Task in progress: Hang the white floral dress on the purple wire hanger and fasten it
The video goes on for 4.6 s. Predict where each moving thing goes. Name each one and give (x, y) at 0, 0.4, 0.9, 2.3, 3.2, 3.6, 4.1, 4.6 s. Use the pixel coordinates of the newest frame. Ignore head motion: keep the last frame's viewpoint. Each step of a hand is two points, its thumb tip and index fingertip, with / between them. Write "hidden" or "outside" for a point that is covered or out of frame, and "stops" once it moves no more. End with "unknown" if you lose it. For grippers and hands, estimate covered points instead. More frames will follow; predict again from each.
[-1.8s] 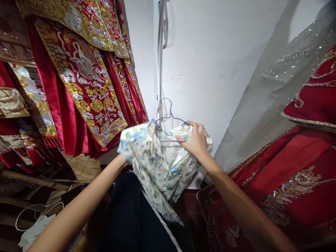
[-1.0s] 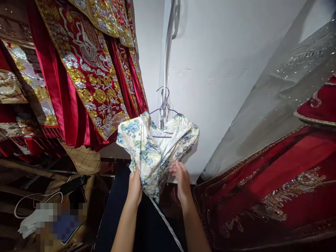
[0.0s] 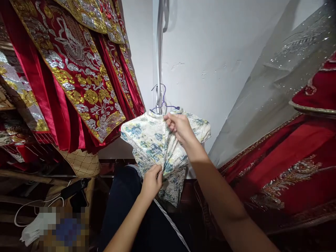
white floral dress: (160, 148) (164, 151) (155, 145) (159, 166) (159, 161) (156, 154) (165, 153) (174, 156)
purple wire hanger: (162, 106) (162, 106) (162, 106) (162, 106) (162, 106) (170, 115) (162, 109) (163, 106)
left hand: (161, 171)/(163, 177) (161, 123)/(163, 119) unknown
right hand: (165, 114)/(164, 121) (165, 122)/(163, 129) (160, 151)/(160, 158) (170, 138)/(169, 125) (177, 138)/(173, 136) (181, 144)/(176, 141) (197, 131)/(200, 121) (180, 120)/(175, 117)

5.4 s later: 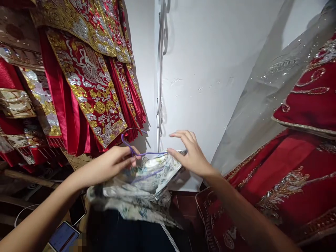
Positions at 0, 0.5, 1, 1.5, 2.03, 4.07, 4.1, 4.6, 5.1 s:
white floral dress: (142, 193) (156, 157) (161, 158) (158, 156) (164, 155) (168, 171) (167, 175) (162, 173) (154, 164)
purple wire hanger: (138, 155) (142, 112) (152, 123) stops
left hand: (137, 158)/(138, 162) (133, 133)/(128, 125) (150, 153)/(144, 147) (153, 177)/(153, 172) (160, 180)/(162, 183) (161, 181)/(165, 180) (161, 182)/(164, 177) (149, 182)/(146, 187) (125, 161)/(126, 156)
right hand: (169, 154)/(167, 146) (180, 115)/(178, 120) (203, 134)/(195, 135) (156, 179)/(158, 185) (159, 178)/(161, 188) unknown

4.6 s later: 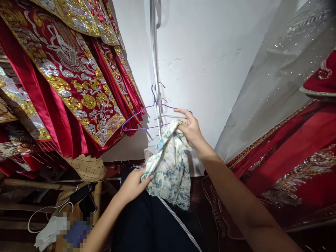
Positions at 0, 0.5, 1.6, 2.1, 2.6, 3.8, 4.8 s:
white floral dress: (169, 167) (158, 157) (173, 157) (171, 154) (175, 143) (160, 144) (155, 150)
purple wire hanger: (156, 113) (156, 113) (161, 108) (157, 107) (153, 97) (159, 99) (161, 109)
left hand: (155, 177)/(153, 182) (127, 157)/(128, 152) (131, 121)/(133, 123) (135, 115)/(131, 121) (143, 113)/(141, 116) (144, 153)/(143, 149) (146, 179)/(148, 174)
right hand: (175, 128)/(171, 119) (183, 132)/(180, 135) (206, 125)/(201, 116) unknown

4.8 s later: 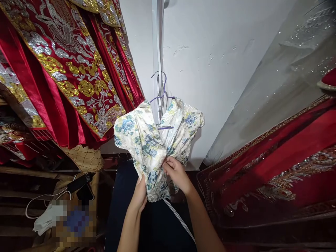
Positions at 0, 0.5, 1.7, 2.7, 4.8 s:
white floral dress: (155, 143) (162, 139) (168, 142) (168, 174) (177, 146)
left hand: (145, 171)/(146, 166) (156, 171)/(150, 162) (165, 113)/(165, 116) (175, 143)/(178, 144) (134, 105)/(135, 103)
right hand: (163, 163)/(165, 167) (165, 170)/(165, 176) (167, 123)/(165, 127) (176, 145)/(162, 152) (206, 108)/(204, 110)

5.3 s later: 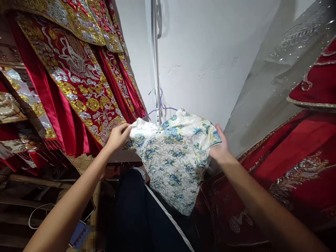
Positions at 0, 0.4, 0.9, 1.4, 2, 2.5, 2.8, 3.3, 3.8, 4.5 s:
white floral dress: (172, 154) (179, 145) (148, 184) (157, 163) (162, 152) (162, 148) (153, 146) (158, 145) (155, 149) (154, 145)
purple wire hanger: (160, 109) (172, 91) (143, 139) (133, 121) (153, 112) stops
left hand: (131, 127)/(133, 129) (147, 114)/(148, 107) (129, 156)/(135, 162) (121, 128)/(126, 127) (152, 143)/(142, 139) (154, 166)/(154, 163) (151, 169)/(152, 165) (163, 175)/(164, 177) (167, 174)/(168, 178) (115, 118)/(118, 119)

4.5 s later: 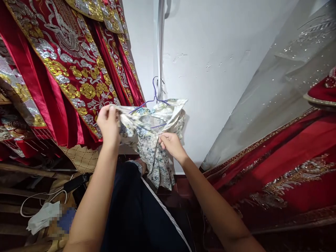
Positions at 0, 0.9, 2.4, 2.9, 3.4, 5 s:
white floral dress: (153, 139) (157, 170) (154, 145) (163, 133) (161, 141) (155, 146)
purple wire hanger: (156, 104) (156, 104) (159, 108) (154, 102) (153, 99) (159, 97)
left hand: (113, 108)/(116, 109) (159, 145)/(161, 144) (130, 116)/(135, 109) (128, 109)/(131, 109) (126, 109)/(128, 103) (136, 156)/(135, 150)
right hand: (159, 137)/(159, 143) (152, 158)/(150, 151) (174, 133)/(169, 125) (187, 118)/(189, 117) (181, 126)/(176, 121) (184, 123)/(184, 104)

